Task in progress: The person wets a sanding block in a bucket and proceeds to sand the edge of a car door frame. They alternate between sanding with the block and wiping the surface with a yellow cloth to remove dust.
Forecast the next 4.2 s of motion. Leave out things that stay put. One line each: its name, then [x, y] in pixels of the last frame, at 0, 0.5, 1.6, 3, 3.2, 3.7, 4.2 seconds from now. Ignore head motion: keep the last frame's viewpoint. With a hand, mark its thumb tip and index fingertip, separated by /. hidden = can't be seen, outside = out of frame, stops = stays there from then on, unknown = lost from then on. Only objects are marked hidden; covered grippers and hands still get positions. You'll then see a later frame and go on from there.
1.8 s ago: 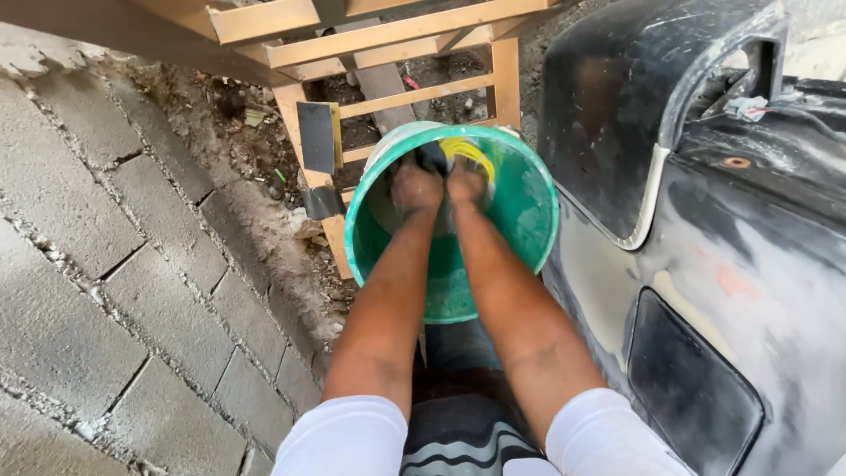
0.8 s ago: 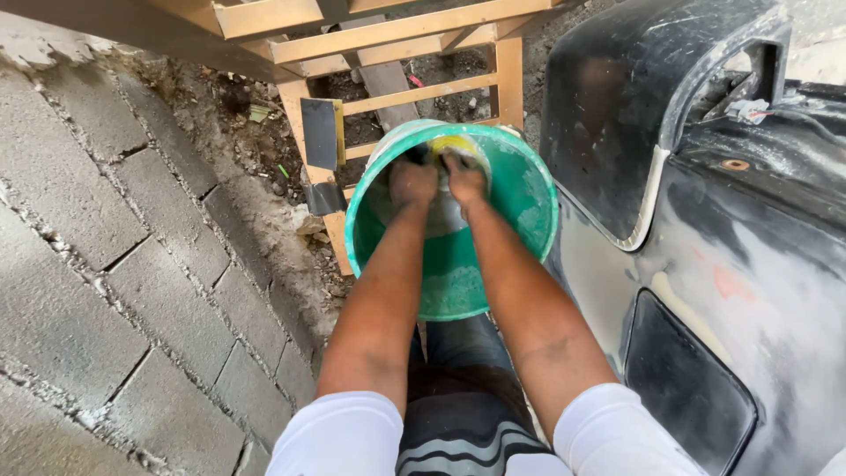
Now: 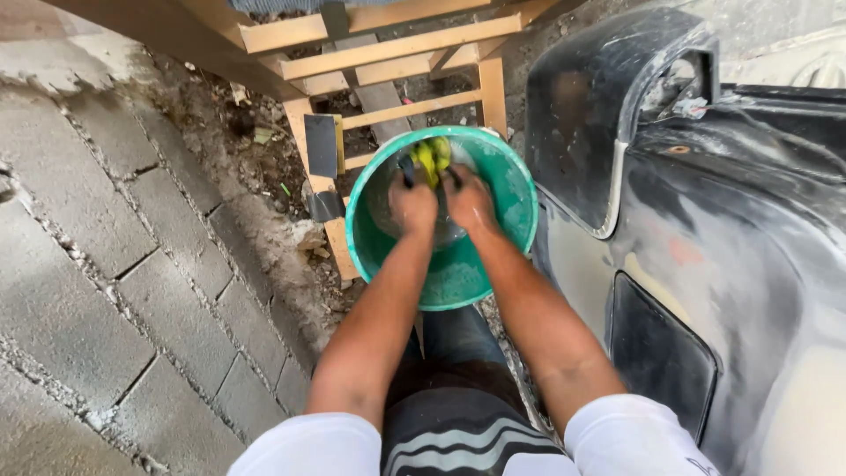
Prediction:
yellow and gray cloth: [428, 157] [431, 181] [510, 271] outside outside outside outside
small dark sanding block: [453, 177] [462, 196] [535, 287] outside outside outside outside
left hand: [417, 166]/[405, 170] [420, 188]/[416, 189] [515, 250]/[501, 234] outside outside outside outside
right hand: [444, 173]/[450, 164] [449, 198]/[462, 190] [556, 279]/[538, 248] outside outside outside outside

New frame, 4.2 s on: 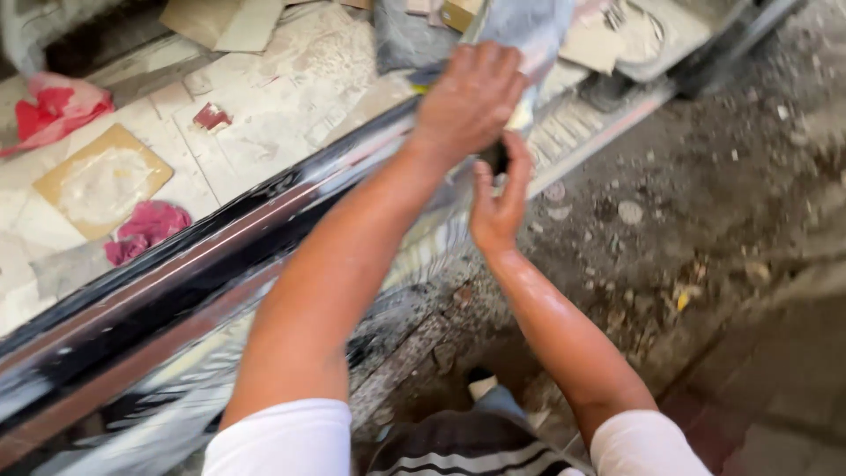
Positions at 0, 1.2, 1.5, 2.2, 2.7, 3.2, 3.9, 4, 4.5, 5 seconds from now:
yellow and gray cloth: [426, 82] [367, 131] [348, 126] [364, 126] [365, 123] [379, 104] [391, 110] [391, 105] [383, 108] [380, 109]
small dark sanding block: [494, 156] [420, 135] [433, 124] [532, 85] [552, 70] [562, 50] [550, 60] [577, 50] [539, 69] [496, 86]
left hand: [508, 96]/[504, 75] [386, 115]/[364, 113] [366, 106]/[346, 112] [377, 106]/[357, 108] [376, 103]/[359, 103] [392, 84]/[375, 88] [404, 89]/[387, 92] [400, 89]/[383, 94] [395, 92]/[377, 93] [391, 92]/[371, 95]
right hand: [478, 164]/[507, 136] [427, 155]/[424, 130] [424, 139]/[426, 115] [519, 89]/[523, 69] [533, 72]/[537, 54] [553, 50]/[558, 40] [546, 64]/[545, 51] [557, 50]/[560, 40] [529, 65]/[534, 58] [487, 93]/[488, 81]

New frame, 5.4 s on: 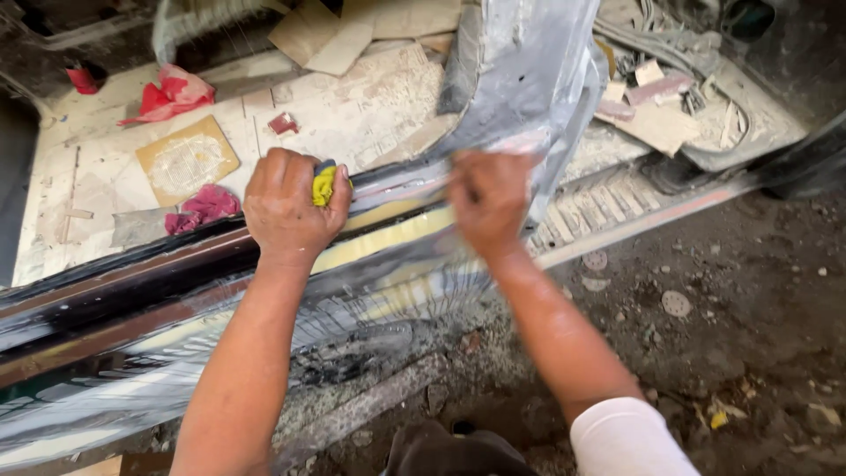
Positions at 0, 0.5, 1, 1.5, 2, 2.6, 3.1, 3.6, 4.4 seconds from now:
small dark sanding block: [464, 173] [404, 197] [394, 195] [389, 203] [408, 204] [499, 166] [496, 169] [504, 165] [428, 203]
right hand: [456, 174]/[457, 165] [403, 209]/[404, 206] [399, 199]/[396, 185] [389, 208]/[391, 197] [401, 207]/[404, 200] [495, 164]/[497, 155] [486, 170]/[486, 160] [486, 169]/[486, 160] [431, 212]/[418, 208]

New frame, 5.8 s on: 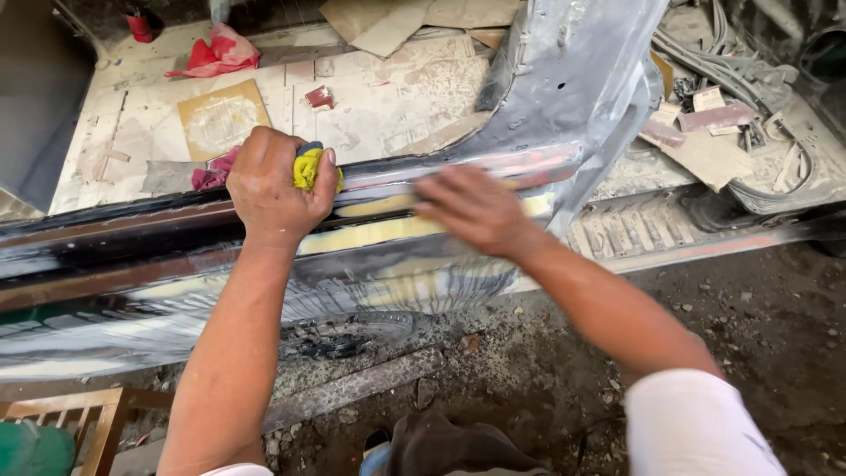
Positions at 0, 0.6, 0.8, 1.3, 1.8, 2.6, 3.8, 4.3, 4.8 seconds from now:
yellow and gray cloth: [308, 165] [302, 164] [300, 168] [291, 168] [295, 169] [292, 179] [263, 183] stops
small dark sanding block: [426, 193] [475, 189] [352, 212] [368, 206] [378, 202] [342, 204] [358, 205] [321, 203] [333, 203]
left hand: [326, 151]/[302, 151] [323, 151]/[297, 151] [315, 151]/[291, 152] [309, 156]/[281, 156] [312, 157]/[286, 158] [313, 167]/[284, 159] [278, 166]/[252, 173] stops
right hand: [439, 209]/[417, 201] [472, 212]/[464, 202] [371, 229]/[367, 220] [387, 217]/[374, 205] [390, 221]/[382, 215] [371, 231]/[355, 217] [381, 219]/[362, 214] [349, 227]/[327, 219] [357, 225]/[338, 218]

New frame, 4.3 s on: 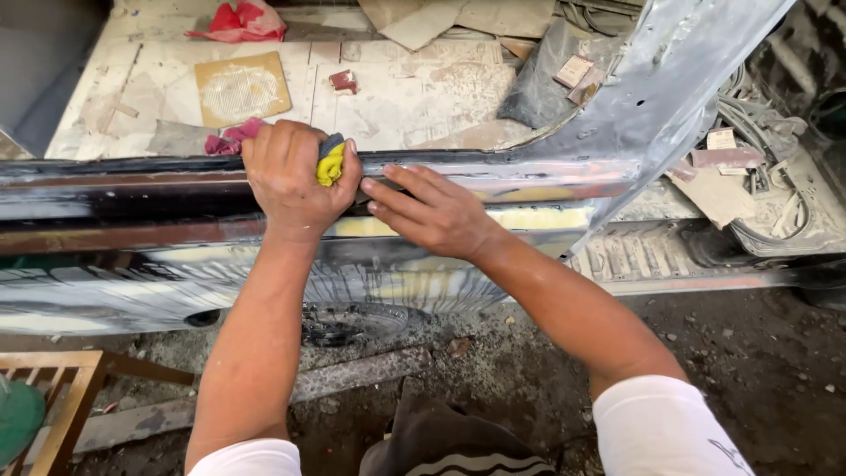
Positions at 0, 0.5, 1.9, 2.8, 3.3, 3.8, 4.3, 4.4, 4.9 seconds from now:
yellow and gray cloth: [330, 160] [332, 160] [526, 161] [368, 103] stops
small dark sanding block: [378, 188] [389, 190] [602, 191] [377, 186] [479, 196] [566, 191] [495, 189] [575, 191] [405, 186]
left hand: [350, 141]/[323, 143] [348, 144]/[325, 149] [535, 165]/[523, 141] [386, 107]/[353, 99] [390, 111]/[361, 94] [390, 114]/[359, 97] [386, 113]/[356, 99] [387, 117]/[357, 103] [389, 113]/[354, 108]
right hand: [402, 215]/[383, 205] [409, 215]/[393, 205] [598, 205]/[590, 201] [401, 215]/[390, 199] [480, 212]/[476, 206] [565, 206]/[557, 202] [496, 211]/[487, 198] [578, 201]/[566, 196] [420, 211]/[406, 200]

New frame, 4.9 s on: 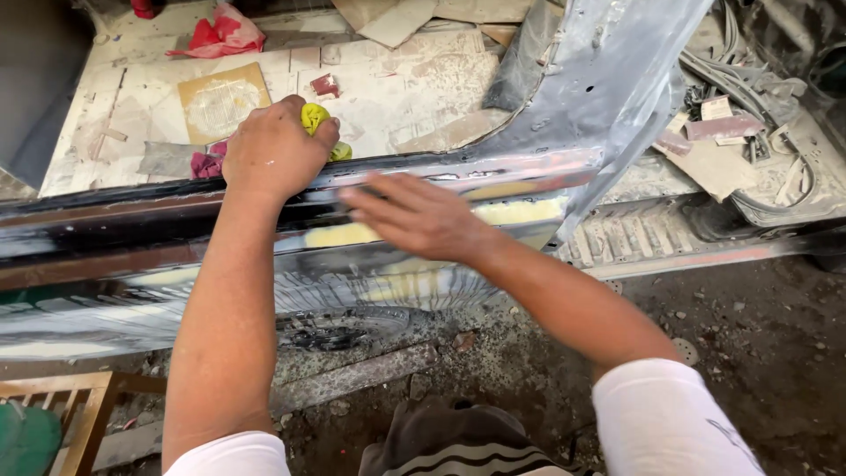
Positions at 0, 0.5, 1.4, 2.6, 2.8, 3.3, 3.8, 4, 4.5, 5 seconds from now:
small dark sanding block: [357, 197] [382, 196] [392, 195] [329, 197] [428, 192] [359, 194] [457, 186] [418, 189] [433, 190] [543, 183]
right hand: [376, 221]/[358, 211] [390, 219]/[375, 210] [408, 215]/[390, 207] [360, 215]/[341, 209] [439, 212]/[423, 205] [381, 224]/[363, 210] [454, 210]/[452, 198] [428, 210]/[416, 199] [435, 215]/[435, 204] [535, 200]/[535, 196]

